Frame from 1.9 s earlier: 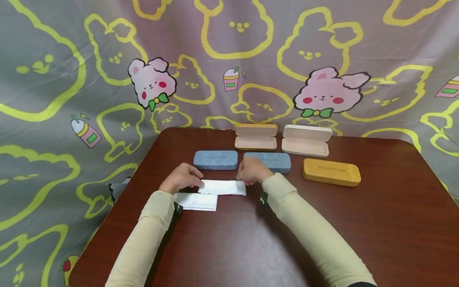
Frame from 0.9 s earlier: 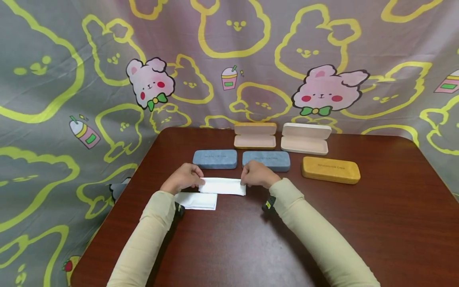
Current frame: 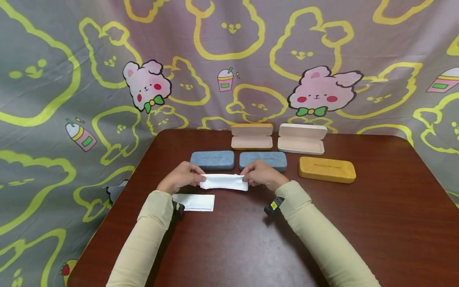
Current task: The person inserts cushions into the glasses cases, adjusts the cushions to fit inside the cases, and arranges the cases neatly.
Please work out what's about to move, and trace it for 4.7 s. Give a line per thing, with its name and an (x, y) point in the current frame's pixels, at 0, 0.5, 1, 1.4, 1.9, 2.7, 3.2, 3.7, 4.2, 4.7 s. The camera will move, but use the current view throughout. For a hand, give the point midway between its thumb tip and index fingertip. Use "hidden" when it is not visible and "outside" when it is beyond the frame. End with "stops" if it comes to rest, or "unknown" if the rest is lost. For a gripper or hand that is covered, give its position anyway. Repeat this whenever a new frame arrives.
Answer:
white folded cloth: (224, 182) (229, 174) (237, 166) (242, 158) (246, 151) (250, 141) (251, 139) (251, 142) stops
left hand: (205, 179) (209, 171) (217, 161) (224, 152) (227, 147) (232, 137) (233, 135) (234, 139) stops
right hand: (242, 179) (247, 171) (255, 163) (261, 156) (264, 149) (267, 138) (267, 135) (268, 139) stops

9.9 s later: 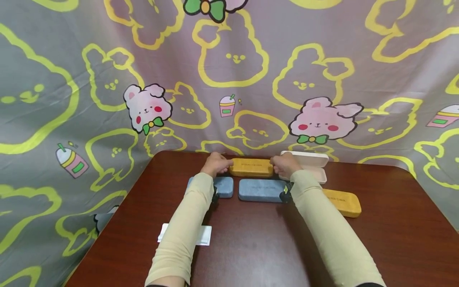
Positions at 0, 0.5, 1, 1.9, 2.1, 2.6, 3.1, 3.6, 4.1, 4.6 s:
white folded cloth: (204, 235) (204, 235) (204, 235) (204, 235) (204, 235) (192, 242) (190, 240) (189, 238) (188, 236) (196, 235)
left hand: (232, 166) (226, 166) (220, 173) (204, 201) (197, 209) (182, 231) (177, 230) (172, 231) (169, 229) (168, 228)
right hand: (274, 163) (273, 164) (261, 173) (222, 207) (215, 214) (209, 228) (211, 230) (207, 231) (206, 224) (209, 223)

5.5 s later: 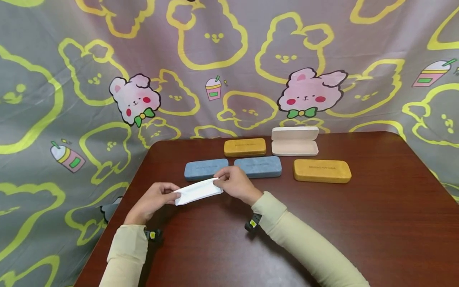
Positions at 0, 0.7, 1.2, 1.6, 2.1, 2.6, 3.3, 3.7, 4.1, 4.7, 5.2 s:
white folded cloth: (198, 191) (222, 176) (242, 163) (261, 157) (280, 154) (295, 152) (298, 145) (297, 143) (295, 145) (295, 147) (295, 149)
left hand: (181, 194) (204, 175) (225, 161) (244, 154) (263, 150) (278, 148) (283, 142) (281, 139) (278, 142) (273, 140) (272, 137)
right hand: (213, 182) (241, 169) (262, 158) (280, 154) (300, 150) (317, 148) (319, 141) (316, 138) (315, 141) (315, 144) (319, 143)

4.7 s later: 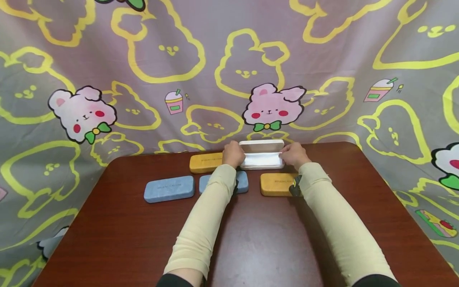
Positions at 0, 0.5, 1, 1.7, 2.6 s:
left hand: (240, 153) (238, 150) (243, 144) (240, 143) (243, 150)

